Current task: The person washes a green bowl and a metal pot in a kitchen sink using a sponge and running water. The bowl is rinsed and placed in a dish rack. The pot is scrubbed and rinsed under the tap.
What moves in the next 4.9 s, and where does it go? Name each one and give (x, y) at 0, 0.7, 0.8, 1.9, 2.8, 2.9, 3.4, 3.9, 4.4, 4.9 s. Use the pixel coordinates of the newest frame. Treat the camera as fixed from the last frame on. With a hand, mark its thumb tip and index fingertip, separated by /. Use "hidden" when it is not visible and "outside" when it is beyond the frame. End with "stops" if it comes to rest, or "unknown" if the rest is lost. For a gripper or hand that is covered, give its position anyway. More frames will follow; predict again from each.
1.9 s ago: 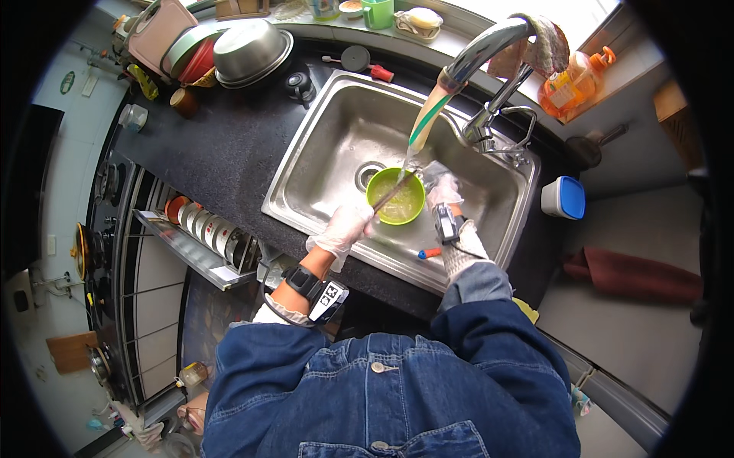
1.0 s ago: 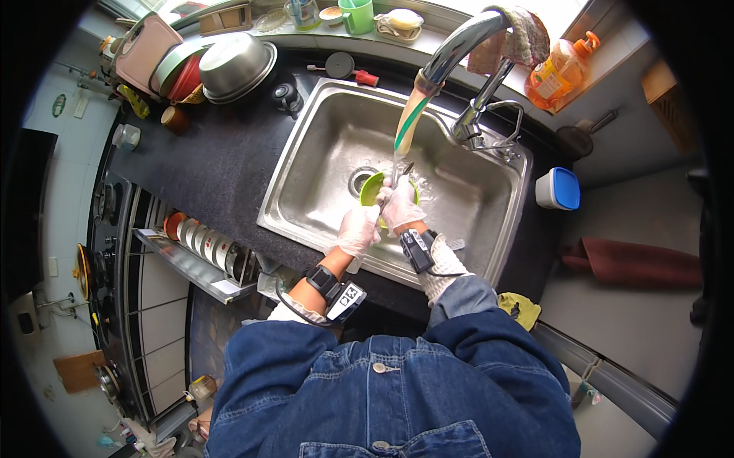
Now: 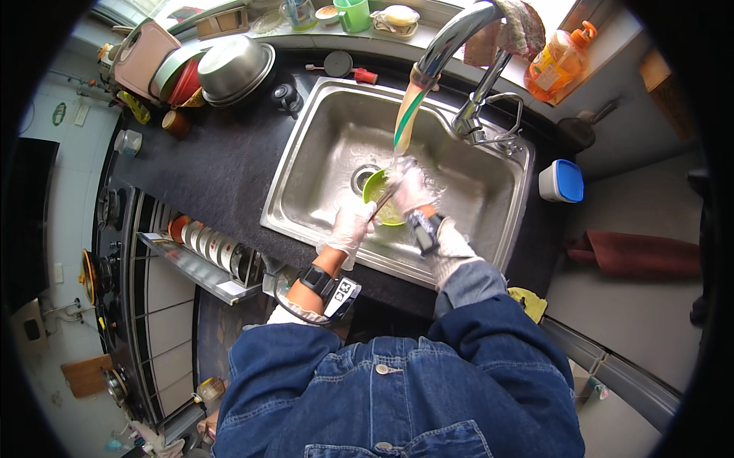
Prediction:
pair of dark chopsticks: (384, 198) (382, 198) (387, 199) (378, 177) (392, 199) (391, 199) (379, 198) (387, 190) (379, 178) (385, 186)
silver-grey scouring sponge: (398, 169) (399, 169) (418, 158) (407, 175) (402, 174) (399, 173) (375, 187) (381, 180) (391, 183) (378, 187)
left hand: (375, 207)/(374, 217) (373, 203)/(376, 212) (375, 204)/(378, 217) (365, 202)/(369, 215) (381, 215)/(384, 228) (379, 213)/(383, 226) (374, 204)/(376, 215) (374, 206)/(375, 221) (364, 197)/(371, 207) (381, 198)/(382, 208)
right hand: (410, 159)/(396, 158) (402, 160)/(395, 156) (423, 148)/(415, 145) (426, 156)/(418, 154) (417, 157)/(424, 146) (415, 154)/(420, 149) (388, 169)/(378, 173) (394, 167)/(379, 172) (411, 164)/(399, 166) (388, 165)/(381, 171)

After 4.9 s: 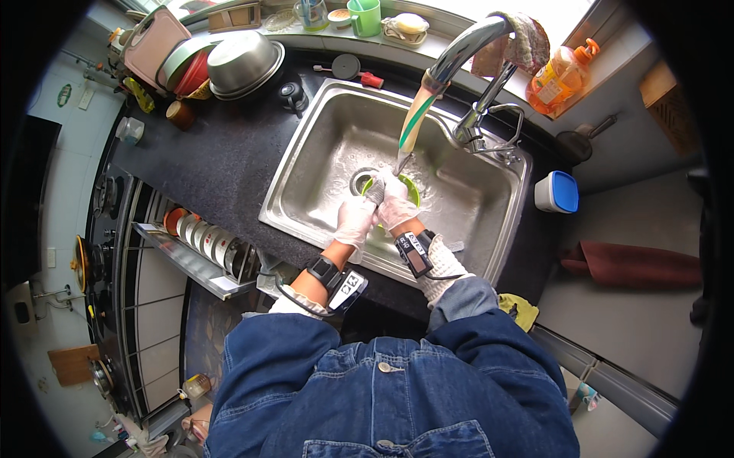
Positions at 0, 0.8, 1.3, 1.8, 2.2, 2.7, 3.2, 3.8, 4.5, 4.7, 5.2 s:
pair of dark chopsticks: (385, 187) (402, 152) (402, 165) (374, 152) (345, 167) (314, 170) (343, 168) (411, 172) (422, 182) (465, 184) (515, 197)
silver-grey scouring sponge: (377, 188) (400, 208) (411, 211) (426, 201) (398, 215) (398, 209) (398, 203) (403, 199) stops
left hand: (381, 198)/(380, 209) (377, 173)/(388, 172) (412, 166)/(413, 165) (374, 142)/(371, 141) (341, 155)/(339, 150) (301, 157)/(301, 157) (334, 153)/(335, 152) (382, 163)/(389, 163) (374, 214)/(371, 202) (388, 204)/(387, 187) (395, 233)/(392, 214)
right hand: (388, 168)/(381, 173) (394, 177)/(391, 178) (402, 185)/(402, 166) (421, 204)/(420, 199) (404, 225)/(395, 215) (401, 209)/(399, 201) (403, 216)/(398, 205) (440, 169)/(433, 161) (426, 170)/(423, 166) (475, 176)/(473, 168) (522, 202)/(521, 194)

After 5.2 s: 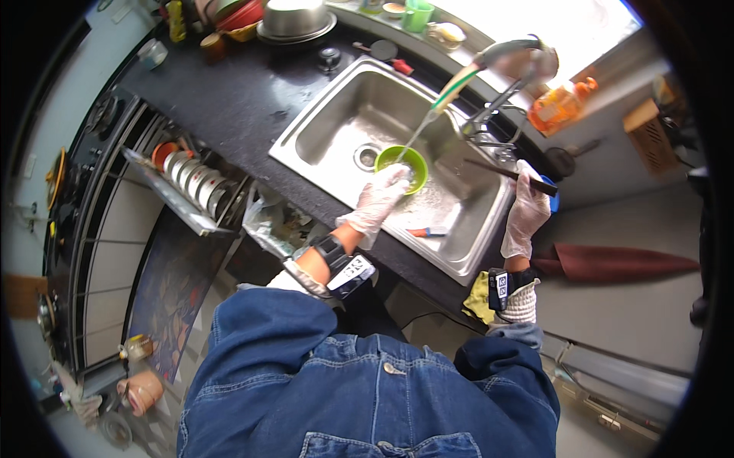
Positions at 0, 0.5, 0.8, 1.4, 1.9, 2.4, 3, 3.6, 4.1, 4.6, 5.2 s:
pair of dark chopsticks: (513, 175) (528, 181) hidden hidden hidden hidden hidden hidden hidden hidden hidden
green bowl: (400, 171) (400, 171) (400, 171) (400, 171) (400, 171) (401, 174) (414, 187) (409, 165) (404, 167) (410, 182) (403, 164)
silver-grey scouring sponge: (405, 176) (405, 176) (405, 176) (405, 176) (405, 176) (401, 178) (400, 180) (399, 182) (390, 171) (396, 163) (411, 172)
left hand: (407, 185)/(405, 171) (397, 154)/(393, 142) (389, 147)/(386, 140) (375, 147)/(375, 144) (385, 150)/(388, 146) (361, 146)/(359, 145) (372, 168)/(373, 174) (391, 163)/(388, 163) (385, 160)/(381, 159) (399, 176)/(391, 174) (394, 161)/(377, 150)
right hand: (519, 179)/(518, 175) (532, 177)/(533, 177) unknown

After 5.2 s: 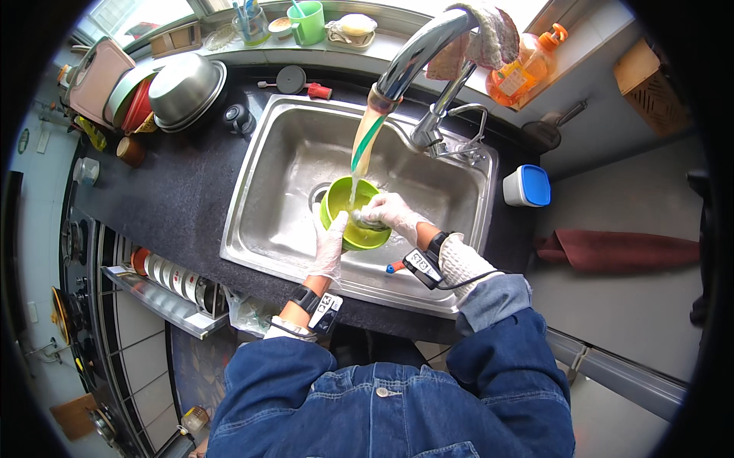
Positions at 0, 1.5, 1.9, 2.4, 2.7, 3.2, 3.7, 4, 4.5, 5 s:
green bowl: (357, 213) (359, 223) (356, 224) (362, 225) (358, 226) (353, 224) (356, 220) (370, 233) (362, 217) (360, 212)
silver-grey scouring sponge: (368, 219) (363, 214) (365, 210) (364, 233) (371, 219) (371, 215) (378, 202) (351, 194) (374, 231) (357, 218)
left hand: (345, 215)/(325, 203) (347, 219)/(334, 209) (346, 218)/(336, 208) (351, 220)/(339, 208) (348, 221)/(338, 212) (346, 222)/(330, 212) (353, 233)/(327, 202) (363, 230)/(347, 202) (352, 215)/(334, 203) (354, 205)/(332, 193)
right hand: (359, 217)/(367, 218) (369, 211)/(375, 208) (380, 199)/(376, 197) (368, 246)/(374, 233) (376, 212)/(380, 211) (390, 205)/(387, 200) (378, 206)/(385, 200) (361, 203)/(354, 200) (375, 228)/(371, 226) (346, 215)/(344, 208)

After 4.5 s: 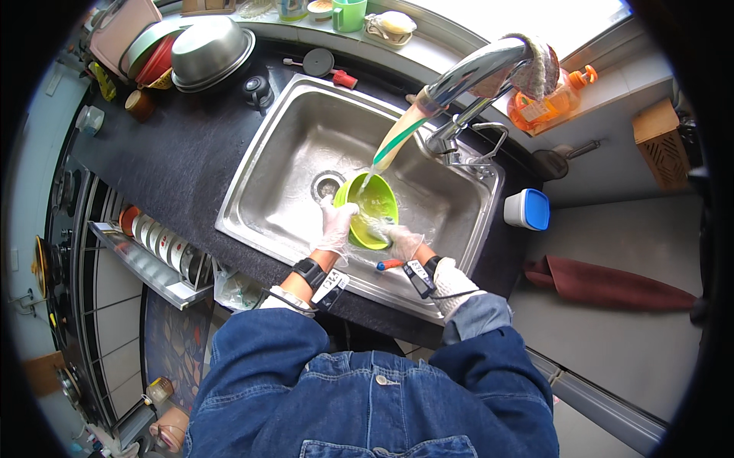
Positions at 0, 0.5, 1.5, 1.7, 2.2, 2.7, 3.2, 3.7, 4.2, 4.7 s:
silver-grey scouring sponge: (374, 227) (359, 210) (360, 200) (345, 223) (368, 188) (352, 197) (355, 195) (382, 227) (367, 206) (351, 205)
right hand: (375, 223)/(370, 221) (348, 206)/(347, 199) (352, 213)/(349, 207) (339, 227)/(333, 224) (369, 202)/(367, 203) (345, 215)/(340, 207) (347, 212)/(342, 202) (387, 218)/(393, 216) (366, 203)/(373, 201) (350, 215)/(344, 211)

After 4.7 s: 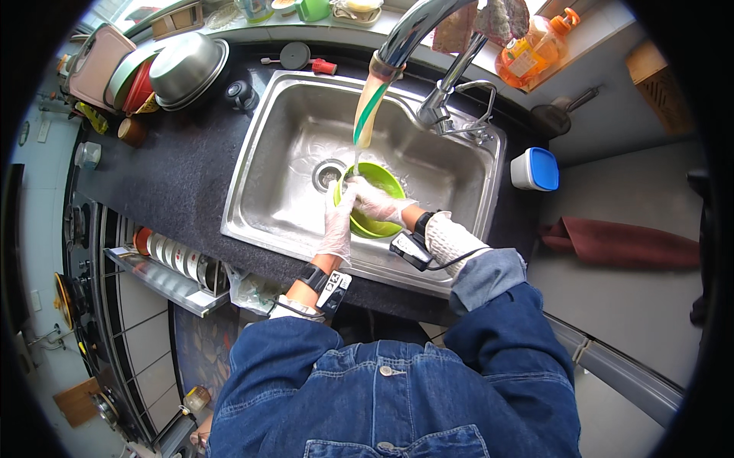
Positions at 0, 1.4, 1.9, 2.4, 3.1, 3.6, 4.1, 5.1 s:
green bowl: (370, 200) (386, 212) (360, 171) (352, 186) (358, 171) (382, 169) (368, 167) (364, 179)
silver-grey scouring sponge: (351, 190) (337, 181) (370, 167) (399, 155) hidden hidden hidden (368, 174)
left hand: (352, 190)/(343, 178) (365, 206)/(366, 187) (365, 187)/(342, 168) (353, 192)/(340, 161) (374, 178)/(359, 152) (353, 181)/(355, 172) (364, 197)/(359, 183) (349, 204)/(347, 193)
right hand: (350, 200)/(344, 198) (344, 189)/(348, 197) (362, 200)/(356, 200) (395, 150)/(399, 148) (357, 175)/(363, 155) (414, 157)/(392, 160) (413, 156)/(394, 153) (374, 167)/(375, 167)

